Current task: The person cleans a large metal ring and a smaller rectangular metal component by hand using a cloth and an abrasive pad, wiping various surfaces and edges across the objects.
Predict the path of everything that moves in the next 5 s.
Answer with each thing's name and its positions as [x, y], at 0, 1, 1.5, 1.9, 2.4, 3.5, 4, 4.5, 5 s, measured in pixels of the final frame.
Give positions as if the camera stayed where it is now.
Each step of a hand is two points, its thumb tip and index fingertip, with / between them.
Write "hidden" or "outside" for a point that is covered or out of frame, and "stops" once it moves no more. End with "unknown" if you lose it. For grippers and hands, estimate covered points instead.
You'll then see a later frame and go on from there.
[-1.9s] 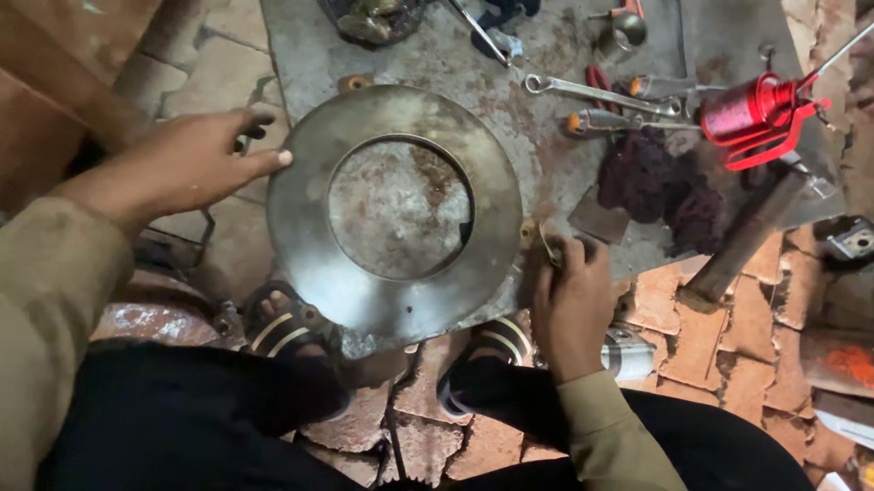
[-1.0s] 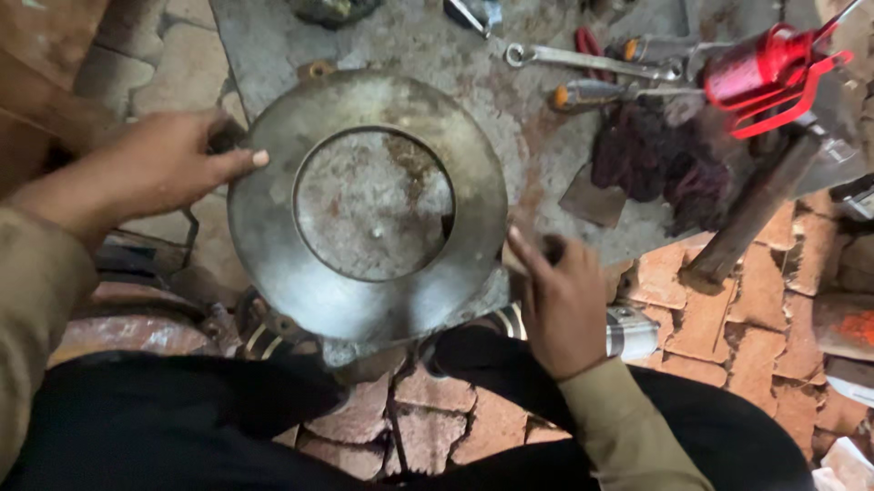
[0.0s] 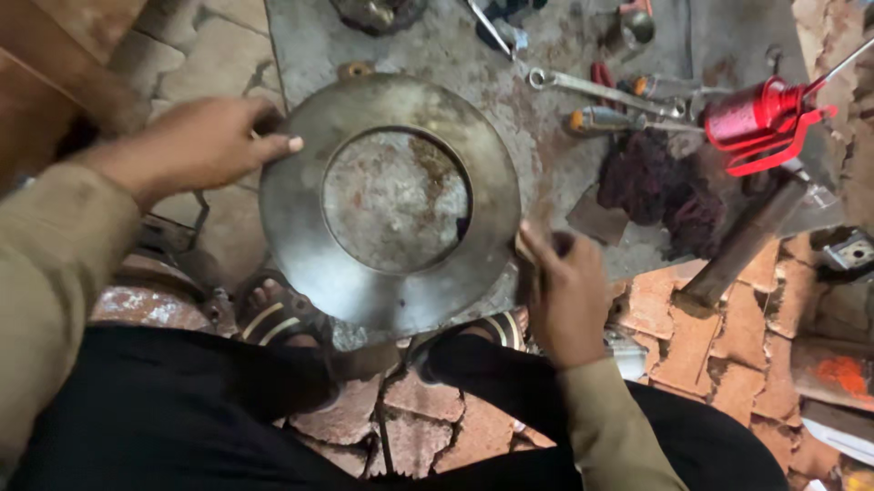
large metal ring plate: [391, 202] [384, 204] [381, 214] [383, 220] [383, 220] [383, 220] [383, 220] [383, 220] [394, 205]
brown sandpaper piece: [527, 248] [484, 174] [300, 165] [272, 191] [284, 209] [293, 305] [276, 193] [307, 193] [319, 246]
left hand: [293, 147]/[273, 128] [293, 151]/[279, 137] [284, 148]/[267, 143] [227, 167]/[212, 140] [221, 162]/[207, 138] [222, 166]/[217, 136] [225, 168]/[217, 138] [245, 58]/[230, 53] [233, 165]/[292, 177]
right hand: [528, 260]/[525, 225] [488, 189]/[484, 160] [323, 184]/[310, 151] [295, 204]/[271, 171] [304, 227]/[273, 195] [327, 331]/[280, 289] [292, 228]/[276, 188] [311, 225]/[304, 194] [327, 267]/[308, 233]

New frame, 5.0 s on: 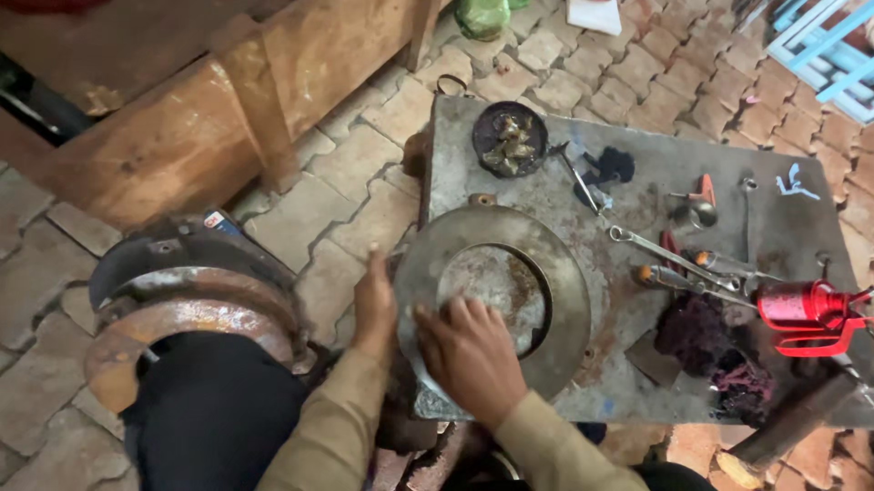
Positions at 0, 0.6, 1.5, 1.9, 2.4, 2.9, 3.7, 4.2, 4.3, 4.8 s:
brown sandpaper piece: [427, 321] [429, 285] [510, 304] [527, 307] [533, 317] [517, 331] [509, 349] [509, 333] [513, 340] [527, 336]
left hand: [373, 241]/[406, 259] [378, 243]/[426, 243] [392, 238]/[421, 236] [407, 238]/[392, 226] [485, 297]/[478, 292] [413, 212]/[384, 155] [463, 252]/[444, 255] [496, 313]/[492, 307] [493, 314]/[491, 305] [432, 241]/[435, 220]
right hand: [429, 339]/[422, 308] [428, 325]/[422, 295] [534, 302]/[500, 290] [550, 304]/[534, 287] [556, 310]/[538, 299] [536, 330]/[526, 323] [510, 354]/[512, 339] [517, 346]/[520, 331] [520, 346]/[520, 335] [540, 334]/[534, 331]

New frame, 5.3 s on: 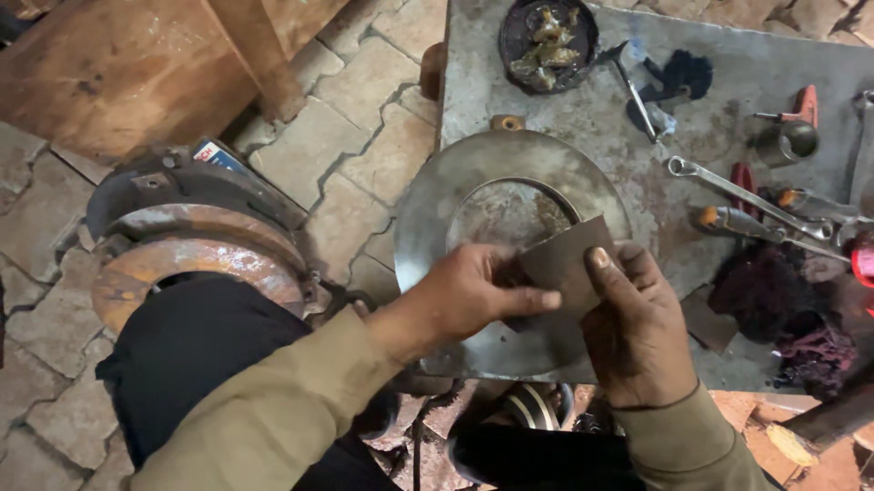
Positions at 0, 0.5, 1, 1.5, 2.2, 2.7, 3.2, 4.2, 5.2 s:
large metal ring plate: [513, 254] [513, 254] [513, 254] [513, 254] [520, 252] [502, 254] [503, 252] [527, 272] [525, 265]
brown sandpaper piece: [568, 269] [573, 260] [533, 286] [651, 248] [560, 319] [501, 367] [449, 319] [600, 187] [529, 173]
left hand: [549, 295]/[550, 276] [527, 256]/[506, 255] [425, 161]/[428, 135] [384, 124]/[350, 28] [446, 154]/[450, 101] [437, 175]/[440, 113] [426, 182]/[428, 120] [427, 211]/[430, 139] [431, 204]/[431, 159]
right hand: [604, 259]/[610, 252] [583, 277]/[580, 247] [558, 306]/[555, 283] [645, 249]/[642, 225] [588, 329]/[573, 315] [525, 387]/[497, 367] [462, 343]/[438, 318] [594, 202]/[589, 177] [512, 216]/[509, 171]

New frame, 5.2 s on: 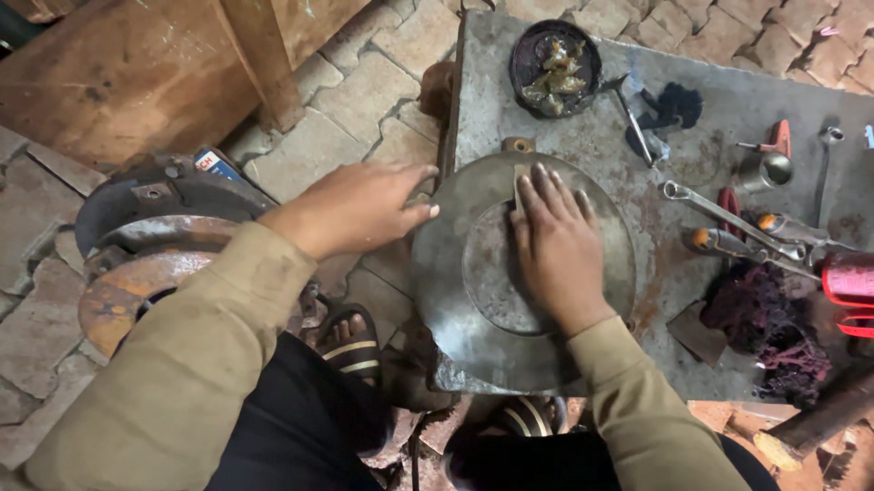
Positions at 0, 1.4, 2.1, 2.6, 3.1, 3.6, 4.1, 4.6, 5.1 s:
large metal ring plate: [523, 270] [523, 269] [511, 267] [504, 264] [499, 236] [492, 242] [445, 229] [455, 227] [465, 228]
brown sandpaper piece: [523, 187] [555, 180] [546, 203] [619, 218] [627, 216] [620, 224] [582, 213] [550, 274] [548, 272]
left hand: [431, 214]/[431, 172] [437, 215]/[433, 169] [462, 217]/[436, 163] [465, 183]/[427, 166] [478, 116]/[435, 112] [461, 112]/[417, 110] [421, 105]/[373, 96] [437, 119]/[387, 99] [442, 125]/[394, 100]
right hand: [506, 226]/[504, 185] [540, 210]/[550, 169] [556, 231]/[551, 200] [628, 224]/[627, 214] [631, 231]/[627, 212] [626, 233]/[622, 215] [584, 243]/[583, 221] [542, 302]/[543, 270] [551, 291]/[543, 250]

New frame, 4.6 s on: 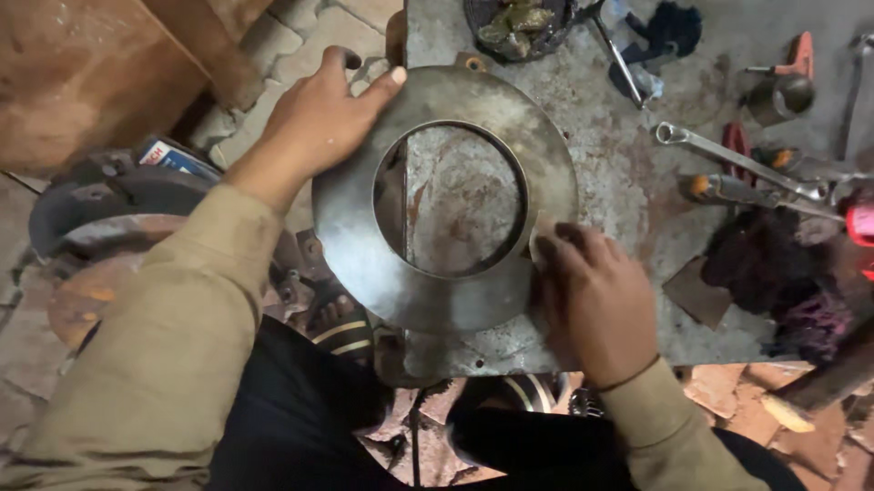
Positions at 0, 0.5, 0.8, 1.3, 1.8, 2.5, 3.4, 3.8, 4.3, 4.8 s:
brown sandpaper piece: [542, 247] [543, 244] [556, 211] [555, 227] [554, 217] [550, 186] [487, 293] [528, 260] [505, 275] [467, 307]
left hand: [399, 80]/[345, 64] [405, 86]/[353, 64] [411, 89]/[359, 58] [409, 92]/[351, 61] [410, 91]/[352, 66] [415, 94]/[353, 58] stops
right hand: [535, 279]/[534, 243] [547, 264]/[535, 219] [563, 241]/[547, 193] [564, 244]/[540, 203] [555, 246]/[538, 203] [555, 220]/[538, 175] [484, 313]/[489, 268] [510, 290]/[515, 256] [509, 298]/[510, 251] [476, 341]/[463, 285]

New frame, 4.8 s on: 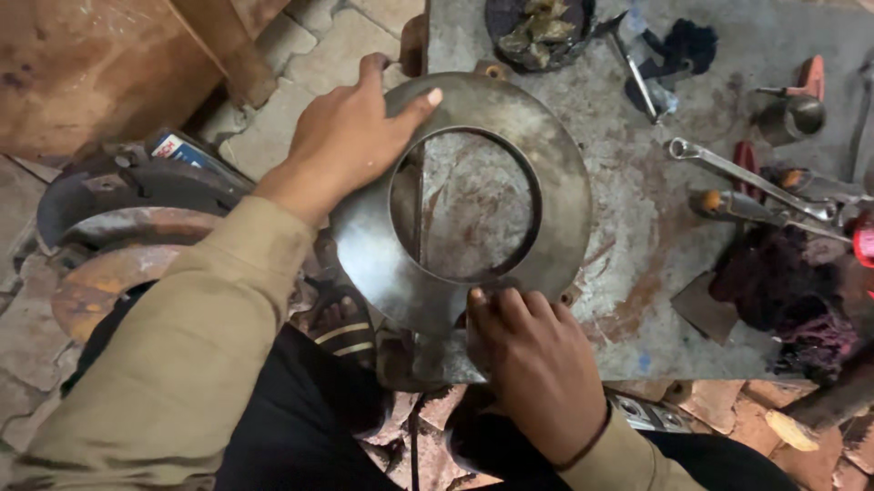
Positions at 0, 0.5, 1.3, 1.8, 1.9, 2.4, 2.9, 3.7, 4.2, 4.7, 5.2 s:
brown sandpaper piece: [474, 311] [446, 298] [426, 280] [412, 274] [402, 256] [392, 238] [388, 246] [378, 241] [421, 166] [376, 225] [436, 151]
left hand: [431, 99]/[373, 56] [433, 91]/[370, 53] [437, 82]/[378, 54] [433, 85]/[375, 61] [438, 84]/[374, 59] [431, 84]/[374, 65] [427, 81]/[369, 61] [423, 78]/[368, 59] [417, 64]/[377, 76] [414, 61]/[372, 72] [411, 60]/[370, 76]
right hand: [481, 345]/[470, 289] [459, 331]/[441, 284] [435, 311]/[411, 274] [419, 302]/[402, 266] [418, 289]/[398, 253] [405, 267]/[383, 229] [395, 273]/[379, 228] [384, 258]/[371, 221] [416, 194]/[404, 159] [391, 230]/[373, 196] [422, 182]/[408, 147]

